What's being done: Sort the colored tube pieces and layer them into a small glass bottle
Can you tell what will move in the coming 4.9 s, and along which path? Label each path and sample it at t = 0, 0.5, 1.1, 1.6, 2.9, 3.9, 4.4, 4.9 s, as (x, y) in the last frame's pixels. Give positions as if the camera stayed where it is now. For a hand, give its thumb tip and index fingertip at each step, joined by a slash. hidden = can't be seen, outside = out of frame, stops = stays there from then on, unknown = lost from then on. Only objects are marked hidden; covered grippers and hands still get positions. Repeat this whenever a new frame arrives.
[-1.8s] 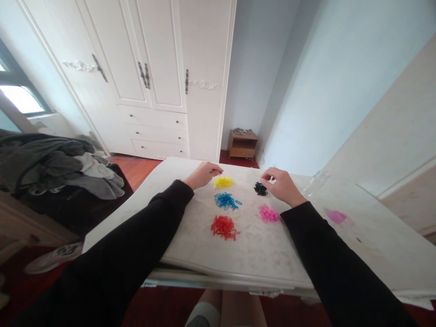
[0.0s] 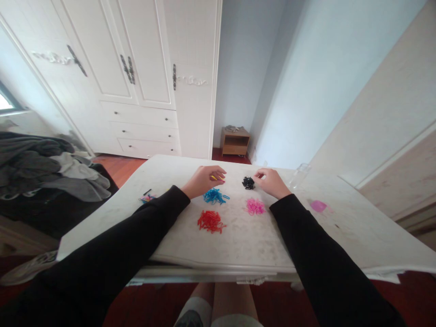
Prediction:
small bunch of mixed-color tube pieces: (223, 177) (227, 185) (227, 186) (229, 188) (228, 196) (226, 201) hidden hidden
pink tube piece: hidden (230, 187) (253, 193) hidden hidden hidden hidden hidden
left hand: (224, 183)/(225, 176) (230, 191)/(231, 182) (230, 191)/(232, 182) (228, 190)/(233, 183) (221, 195)/(231, 195) (224, 203)/(229, 202) (225, 184)/(226, 185) (171, 158)/(173, 156)
right hand: (254, 178)/(255, 181) (233, 192)/(234, 190) (256, 192)/(255, 194) (248, 193)/(247, 193) (240, 197)/(239, 200) (244, 184)/(242, 186) (255, 177)/(252, 177) (260, 177)/(256, 175)

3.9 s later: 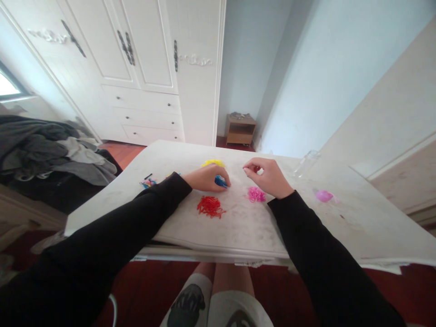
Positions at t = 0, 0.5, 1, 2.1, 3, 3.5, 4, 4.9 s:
small bunch of mixed-color tube pieces: hidden hidden (172, 178) (168, 174) (226, 159) (238, 166) (241, 168) (237, 165)
left hand: (225, 189)/(230, 189) (225, 170)/(227, 172) (169, 141)/(172, 139) (168, 173)/(164, 176) (226, 161)/(226, 162) (235, 165)/(239, 167) (239, 169)/(242, 170) (236, 167)/(239, 167)
right hand: (246, 171)/(244, 173) (258, 164)/(255, 164) (263, 164)/(260, 162) (262, 164)/(260, 164) (263, 165)/(258, 166) (257, 165)/(254, 168) (243, 169)/(244, 168) (257, 165)/(258, 166)

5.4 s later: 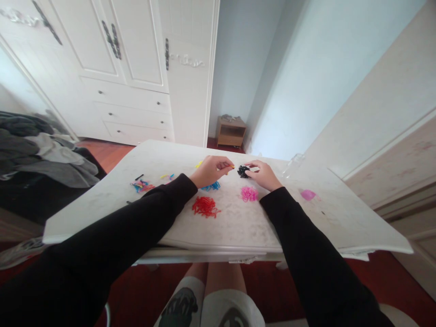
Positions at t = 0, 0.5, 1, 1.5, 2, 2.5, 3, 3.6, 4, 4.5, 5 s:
small bunch of mixed-color tube pieces: (232, 167) (232, 168) (234, 170) (233, 170) (234, 171) (228, 165) (232, 185) (210, 156) stops
yellow tube piece: hidden (234, 169) (235, 172) (233, 192) (234, 186) (231, 181) (233, 186) hidden hidden hidden hidden
left hand: (232, 168)/(233, 169) (233, 171)/(234, 171) (234, 173)/(234, 174) (233, 171)/(232, 173) (236, 173)/(232, 173) (231, 168)/(226, 167) (230, 186)/(232, 189) (209, 158)/(210, 158) stops
right hand: (247, 172)/(243, 166) (246, 167)/(244, 167) (235, 177)/(235, 174) (233, 188)/(237, 187) (237, 184)/(237, 186) (239, 171)/(239, 173) (241, 170)/(242, 173) stops

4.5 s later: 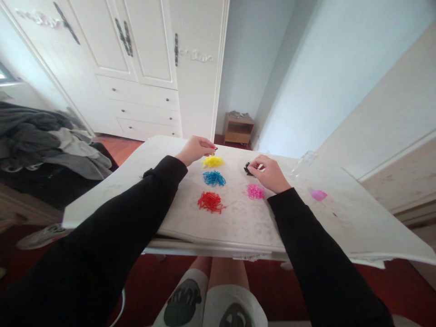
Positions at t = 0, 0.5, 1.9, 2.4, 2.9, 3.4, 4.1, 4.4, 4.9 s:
small bunch of mixed-color tube pieces: (215, 149) (215, 151) (236, 165) (235, 169) (225, 182) hidden hidden hidden hidden
red tube piece: hidden hidden hidden hidden (227, 184) (226, 198) (231, 196) (231, 199) hidden
left hand: (217, 153)/(216, 150) (217, 154)/(215, 151) (239, 167)/(236, 163) (238, 171)/(237, 167) (224, 186)/(224, 176) (220, 194)/(219, 192) (232, 199)/(233, 200) (227, 199)/(229, 200) (221, 191)/(220, 194)
right hand: (250, 167)/(250, 171) (249, 168)/(250, 171) (241, 173)/(238, 173) (259, 164)/(259, 169) (259, 163)/(260, 168) (258, 164)/(259, 168) stops

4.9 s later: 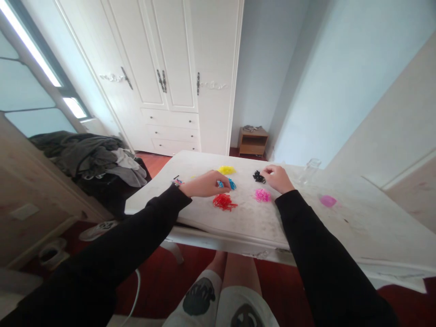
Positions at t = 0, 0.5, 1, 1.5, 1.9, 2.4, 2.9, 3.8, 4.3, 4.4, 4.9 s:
small bunch of mixed-color tube pieces: hidden (178, 183) (177, 179) (183, 172) (201, 171) (245, 172) (241, 174) (241, 176) (243, 178) (243, 177) (245, 173)
left hand: (230, 192)/(230, 194) (175, 176)/(173, 173) (181, 183)/(180, 181) (186, 175)/(181, 175) (203, 173)/(199, 174) (248, 174)/(243, 174) (245, 173)/(241, 173) (245, 182)/(244, 182) (246, 185)/(244, 184) (246, 186)/(244, 184) (245, 177)/(247, 175)
right hand: (262, 172)/(263, 177) (262, 173)/(263, 177) (262, 174)/(262, 178) (261, 174)/(262, 178) (260, 174)/(261, 178) (248, 176)/(248, 176) (245, 177)/(245, 180) (241, 179)/(237, 175) (242, 178)/(244, 178) (243, 177)/(245, 177) (244, 174)/(247, 175)

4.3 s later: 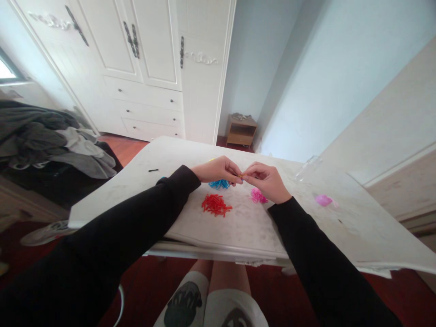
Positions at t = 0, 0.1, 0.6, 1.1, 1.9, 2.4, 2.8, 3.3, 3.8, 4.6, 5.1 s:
small bunch of mixed-color tube pieces: (242, 177) (242, 176) (243, 170) (219, 155) (218, 154) (217, 154) (214, 154) (211, 159) (210, 158) (236, 168) (233, 169)
left hand: (245, 186)/(242, 183) (244, 187)/(242, 183) (243, 176)/(244, 173) (218, 157)/(221, 157) (216, 155)/(220, 157) (214, 157)/(217, 159) (212, 156)/(214, 158) (210, 159)/(213, 163) (206, 159)/(212, 163) (235, 168)/(239, 170) (235, 169)/(235, 169)
right hand: (241, 178)/(242, 177) (242, 176)/(243, 176) (243, 172)/(245, 173) (246, 170)/(248, 168) (247, 172)/(248, 173) (247, 173)/(247, 174) (247, 173)/(247, 175) (247, 174)/(247, 175) (247, 174)/(247, 175) (239, 183)/(233, 175) (250, 176)/(263, 191)

